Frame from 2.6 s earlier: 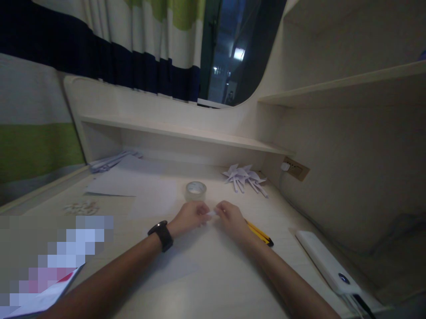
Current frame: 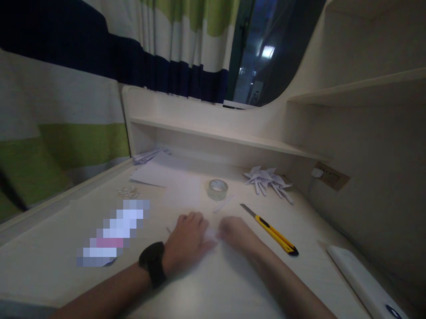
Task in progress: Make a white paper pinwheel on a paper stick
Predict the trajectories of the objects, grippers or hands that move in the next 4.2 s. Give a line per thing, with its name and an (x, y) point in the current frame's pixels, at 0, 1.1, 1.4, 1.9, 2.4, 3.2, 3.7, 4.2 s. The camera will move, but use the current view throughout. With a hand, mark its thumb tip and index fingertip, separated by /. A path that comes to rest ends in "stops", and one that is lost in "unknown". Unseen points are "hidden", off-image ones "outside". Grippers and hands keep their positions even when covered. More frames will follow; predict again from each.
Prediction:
square white paper sheet: (210, 237) (220, 236) (221, 238) (223, 236) (216, 250) (206, 251) (212, 247) (224, 201)
left hand: (213, 239)/(208, 232) (201, 216)/(193, 229) (198, 219)/(190, 229) (194, 205)/(190, 215) (216, 232)/(213, 238) (209, 232)/(203, 239) (205, 230)/(201, 236) (208, 209)/(212, 209)
right hand: (221, 235)/(220, 233) (246, 228)/(244, 229) (251, 231)/(249, 232) (254, 234)/(250, 233) (243, 237)/(237, 236) (246, 237)/(244, 240) (230, 233)/(233, 236) (241, 204)/(240, 208)

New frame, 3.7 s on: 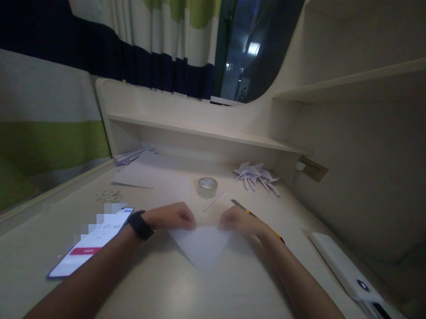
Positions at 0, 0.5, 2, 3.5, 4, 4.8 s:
square white paper sheet: (202, 245) (213, 198) (205, 202) (193, 232) (204, 221) (202, 217)
left hand: (195, 229)/(190, 235) (197, 207)/(202, 207) (203, 202)/(207, 207) (191, 202)/(194, 206) (208, 215)/(206, 215) (199, 195)/(212, 209)
right hand: (220, 229)/(223, 232) (230, 200)/(230, 204) (212, 222)/(214, 195) (223, 235)/(212, 220) (224, 209)/(218, 203) (221, 204)/(225, 208)

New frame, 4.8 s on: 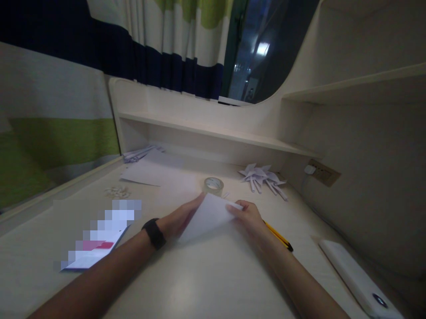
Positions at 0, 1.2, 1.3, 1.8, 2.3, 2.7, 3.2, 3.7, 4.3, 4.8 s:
square white paper sheet: (209, 217) (217, 209) (216, 208) (221, 200) (225, 189) (226, 189) (217, 207) (216, 216) (223, 215) (226, 215)
left hand: (206, 195)/(219, 210) (210, 233)/(216, 203) (210, 234)/(217, 202) (209, 207)/(208, 213) (203, 192)/(203, 202) (206, 199)/(205, 205) (213, 211)/(212, 203) (217, 209)/(209, 211) (215, 206)/(212, 199) (215, 205)/(215, 200)
right hand: (228, 206)/(232, 210) (232, 212)/(231, 216) (232, 209)/(231, 212) (239, 201)/(238, 202) (244, 197)/(244, 199) (246, 194)/(248, 198) (232, 204)/(238, 206) (223, 209)/(222, 202) (225, 209)/(229, 200) (226, 209)/(232, 199)

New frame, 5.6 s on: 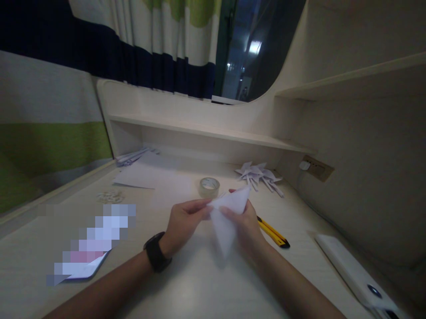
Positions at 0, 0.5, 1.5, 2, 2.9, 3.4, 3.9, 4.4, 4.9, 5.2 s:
right hand: (223, 208)/(232, 192) (223, 208)/(233, 193) (240, 191)/(240, 196) (244, 191)/(241, 194) (223, 210)/(226, 198) (226, 207)/(228, 196) (226, 207)/(228, 197) (226, 208)/(229, 197) (243, 191)/(241, 195) (246, 190)/(243, 194)

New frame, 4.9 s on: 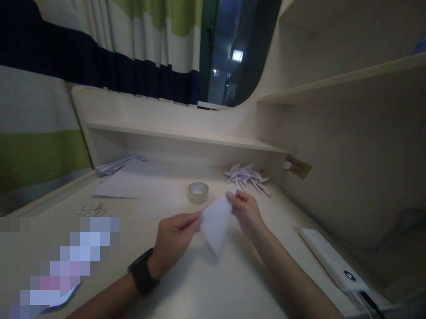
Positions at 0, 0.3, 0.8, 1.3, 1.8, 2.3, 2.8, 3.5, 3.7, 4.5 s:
square white paper sheet: (216, 222) (216, 219) (216, 217) (215, 218) (216, 221) (217, 225) (216, 224) (214, 223) (215, 223) (200, 234)
left hand: (201, 219)/(203, 213) (200, 220)/(204, 214) (199, 221)/(203, 215) (200, 219)/(201, 212) (202, 217)/(201, 210) (203, 219)/(202, 213) (202, 217)/(201, 211) (202, 214)/(200, 210) (202, 215)/(200, 210) (210, 189)/(204, 200)
right hand: (229, 194)/(228, 198) (231, 193)/(229, 196) (235, 190)/(235, 192) (237, 190)/(236, 193) (238, 190)/(239, 192) (241, 190)/(244, 196) (234, 190)/(233, 195) (227, 193)/(226, 201) (228, 193)/(227, 201) (207, 212)/(208, 220)

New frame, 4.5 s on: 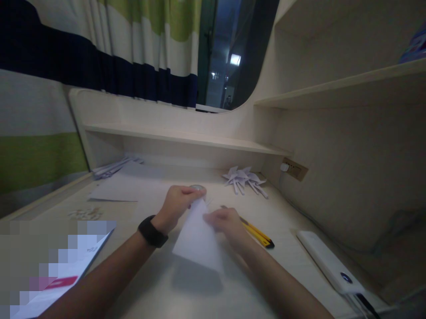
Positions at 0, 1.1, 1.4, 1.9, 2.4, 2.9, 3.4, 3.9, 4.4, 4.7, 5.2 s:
square white paper sheet: (198, 238) (193, 236) (190, 233) (188, 233) (181, 228) (180, 229) (180, 229) (166, 211) (191, 235) (189, 235) (173, 206)
left hand: (207, 192)/(201, 204) (199, 191)/(194, 201) (194, 189)/(190, 196) (195, 192)/(190, 201) (188, 197)/(182, 207) (185, 199)/(177, 208) (186, 198)/(178, 208) (172, 189)/(167, 195) (199, 205)/(195, 212) (193, 200)/(189, 207) (169, 183)/(166, 187)
right hand: (205, 215)/(205, 223) (200, 222)/(204, 229) (203, 229)/(206, 238) (201, 234)/(208, 242) (200, 246)/(204, 254) (198, 249)/(209, 253) (202, 252)/(207, 252) (211, 248)/(203, 240) (198, 223)/(201, 229) (199, 224)/(202, 230) (213, 219)/(215, 222)

